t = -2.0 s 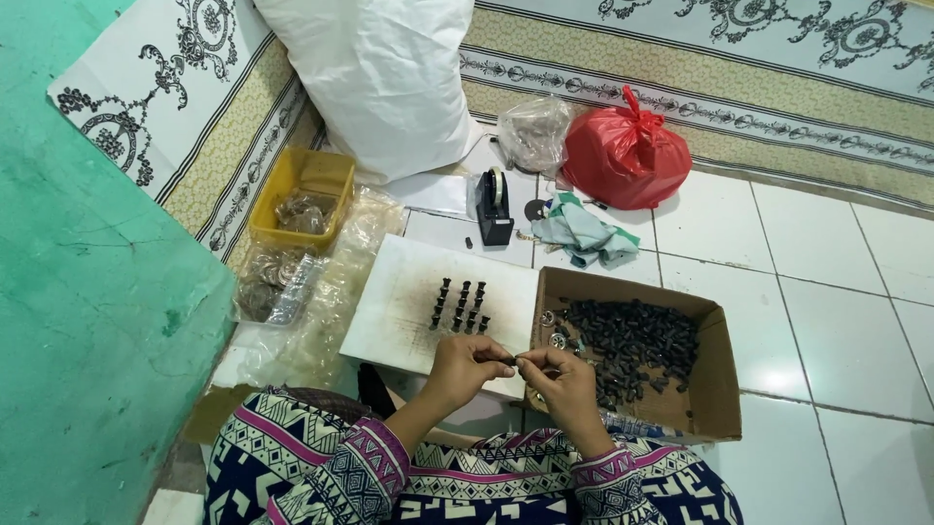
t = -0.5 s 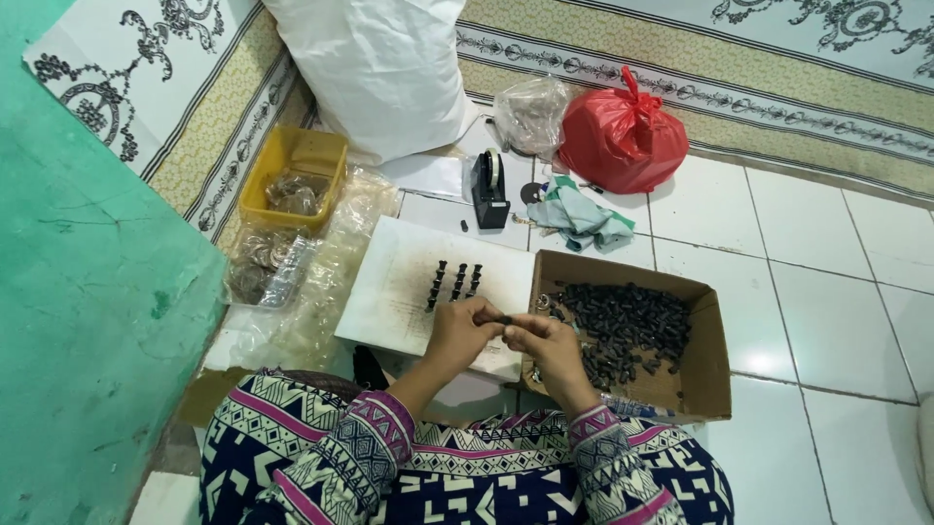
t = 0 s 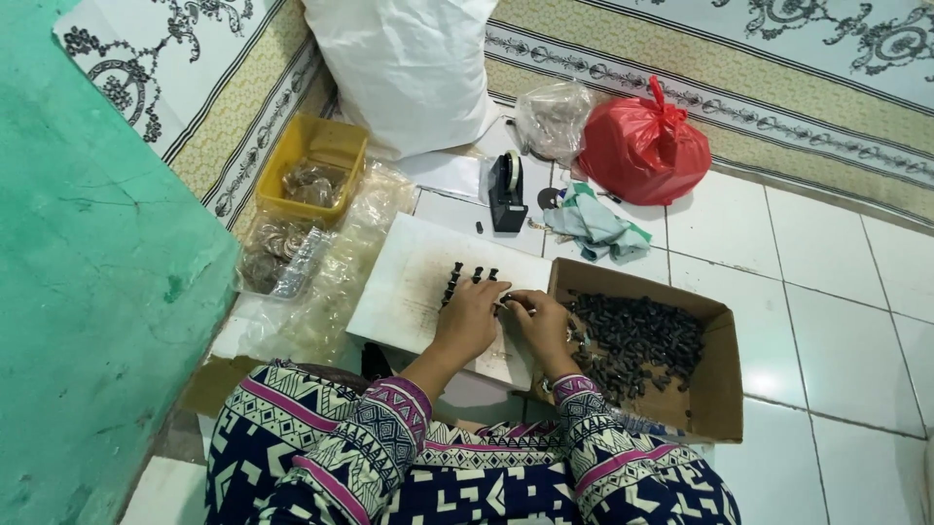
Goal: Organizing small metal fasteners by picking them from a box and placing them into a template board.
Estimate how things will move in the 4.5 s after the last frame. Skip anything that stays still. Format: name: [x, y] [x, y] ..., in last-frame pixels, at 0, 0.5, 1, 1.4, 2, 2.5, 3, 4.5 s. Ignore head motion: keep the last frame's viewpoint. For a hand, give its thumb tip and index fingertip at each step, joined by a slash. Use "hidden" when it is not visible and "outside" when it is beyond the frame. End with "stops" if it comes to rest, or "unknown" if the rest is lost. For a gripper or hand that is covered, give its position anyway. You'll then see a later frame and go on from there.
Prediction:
small black fastener: hidden hidden hidden hidden hidden hidden [567, 343] [604, 355]
left hand: [486, 308]/[507, 286] [486, 308]/[505, 286] [534, 341]/[544, 331] [590, 378]/[600, 378] [588, 378]/[592, 366] [584, 375]/[590, 356] [564, 344]/[565, 335] [602, 362]/[600, 351]
right hand: [512, 306]/[513, 295] [506, 306]/[505, 295] [586, 351]/[583, 332] [605, 378]/[607, 372] [602, 361]/[612, 366] [603, 367]/[600, 371] [570, 351]/[565, 338] [626, 361]/[631, 349]

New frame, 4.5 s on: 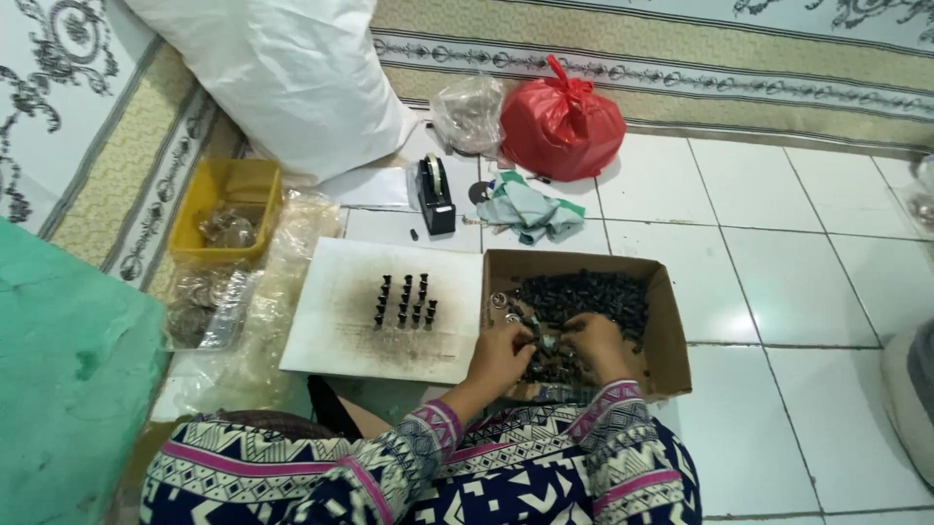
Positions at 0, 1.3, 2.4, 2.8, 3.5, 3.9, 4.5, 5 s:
small black fastener: [534, 343] [506, 333] [473, 352] [465, 348] [470, 355] [471, 357] [474, 357] [466, 345]
left hand: [533, 350]/[530, 340] [515, 349]/[512, 330] [477, 364]/[471, 350] [474, 355]/[468, 349] [479, 361]/[471, 358] [480, 364]/[471, 360] [481, 366]/[474, 360] [472, 355]/[467, 345]
right hand: [565, 341]/[569, 329] [509, 336]/[511, 329] [481, 356]/[480, 345] [543, 334]/[541, 321] [625, 350]/[641, 355] [581, 335]/[580, 330] [577, 340]/[582, 337] [524, 310]/[527, 302]

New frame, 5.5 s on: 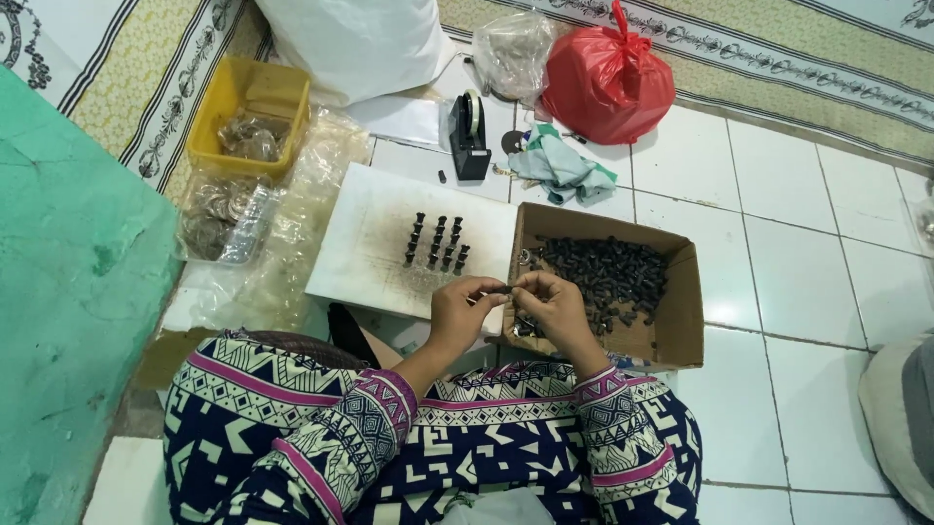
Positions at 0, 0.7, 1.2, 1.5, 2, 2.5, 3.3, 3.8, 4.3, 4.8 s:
small black fastener: [502, 290] [509, 316] [508, 295] [505, 293] [497, 288] [487, 248] [470, 241] [471, 234] stops
left hand: [501, 298]/[500, 287] [502, 325]/[507, 314] [504, 305]/[502, 290] [499, 302]/[498, 289] [491, 299]/[491, 287] [464, 253]/[471, 231] [461, 243]/[474, 228] [539, 300]/[556, 288] [545, 300]/[541, 289] [555, 307]/[557, 298]
right hand: [514, 294]/[514, 290] [514, 323]/[510, 317] [526, 286]/[523, 282] [511, 288]/[511, 288] [501, 288]/[502, 284] [490, 249]/[493, 244] [487, 249]/[483, 233] [640, 289]/[645, 276] [565, 300]/[564, 291] [556, 307]/[553, 302]

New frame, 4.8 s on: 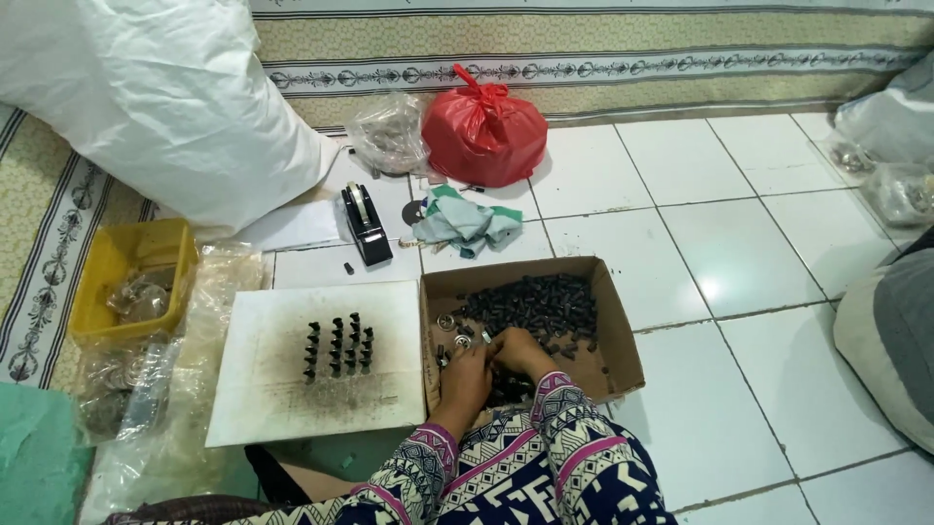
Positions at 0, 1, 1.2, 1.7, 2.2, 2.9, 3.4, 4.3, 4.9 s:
small black fastener: hidden [387, 389] [388, 385] [387, 371] [389, 384] [400, 391] [383, 355] [365, 313] [364, 315]
left hand: [485, 369]/[484, 360] [381, 404]/[381, 389] [383, 400]/[382, 385] [380, 391]/[377, 372] [381, 397]/[383, 383] [393, 400]/[393, 389] [367, 367]/[373, 353] [347, 326]/[364, 290] [430, 364]/[443, 348]
right hand: [493, 365]/[490, 360] [384, 394]/[390, 388] [391, 390]/[395, 383] [390, 376]/[395, 368] [392, 390]/[396, 383] [402, 401]/[402, 393] [389, 359]/[395, 348] [376, 322]/[370, 309] [476, 324]/[476, 306]

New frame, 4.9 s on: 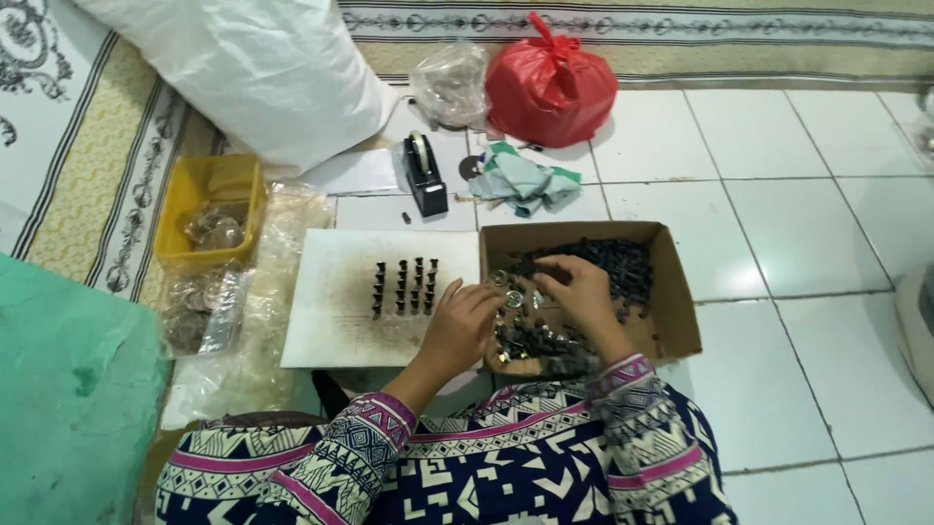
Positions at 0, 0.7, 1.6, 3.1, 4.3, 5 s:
small black fastener: hidden hidden hidden [446, 343] [446, 344] [428, 320]
left hand: [492, 313]/[507, 299] [554, 323]/[560, 311] [543, 327]/[544, 309] [441, 348]/[438, 338] [448, 350]/[449, 339] [435, 334]/[425, 302]
right hand: [538, 280]/[539, 263] [568, 305]/[570, 298] [561, 298]/[562, 298] [449, 340]/[452, 333] [456, 344]/[454, 340] [438, 324]/[440, 314]

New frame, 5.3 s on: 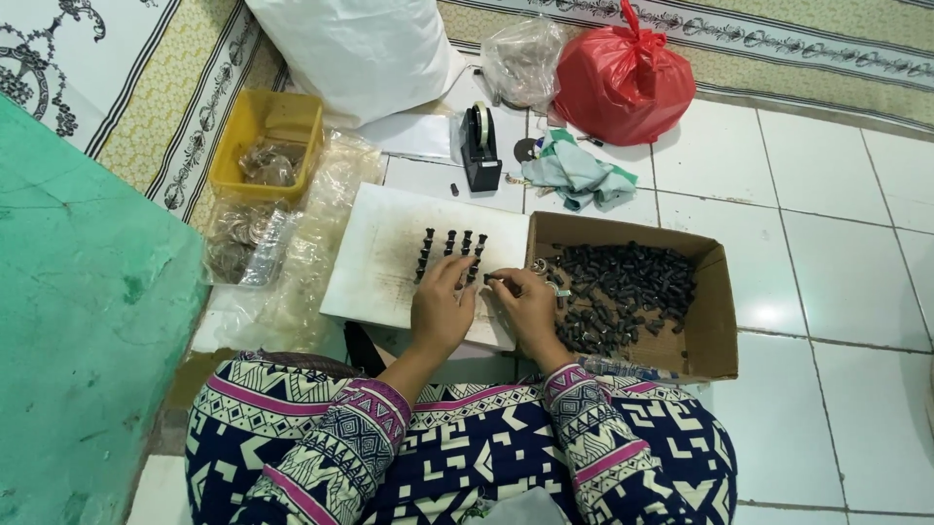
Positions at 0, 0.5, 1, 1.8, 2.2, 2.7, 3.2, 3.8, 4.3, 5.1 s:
small black fastener: hidden hidden hidden hidden hidden hidden [591, 270] [484, 307] [486, 302] [493, 318]
left hand: [473, 288]/[473, 258] [475, 289]/[481, 264] [489, 302]/[502, 285] [579, 313]/[592, 305] [573, 296]/[587, 276] [567, 295]/[570, 286] [585, 297]/[595, 270] [491, 319]/[479, 314] [484, 312]/[481, 307] [493, 329]/[490, 325]
right hand: [492, 285]/[492, 278] [492, 289]/[491, 276] [513, 289]/[511, 278] [599, 297]/[600, 291] [594, 292]/[590, 280] [589, 288]/[587, 293] [583, 282]/[586, 275] [494, 309]/[490, 307] [496, 302]/[492, 304] [501, 320]/[501, 323]

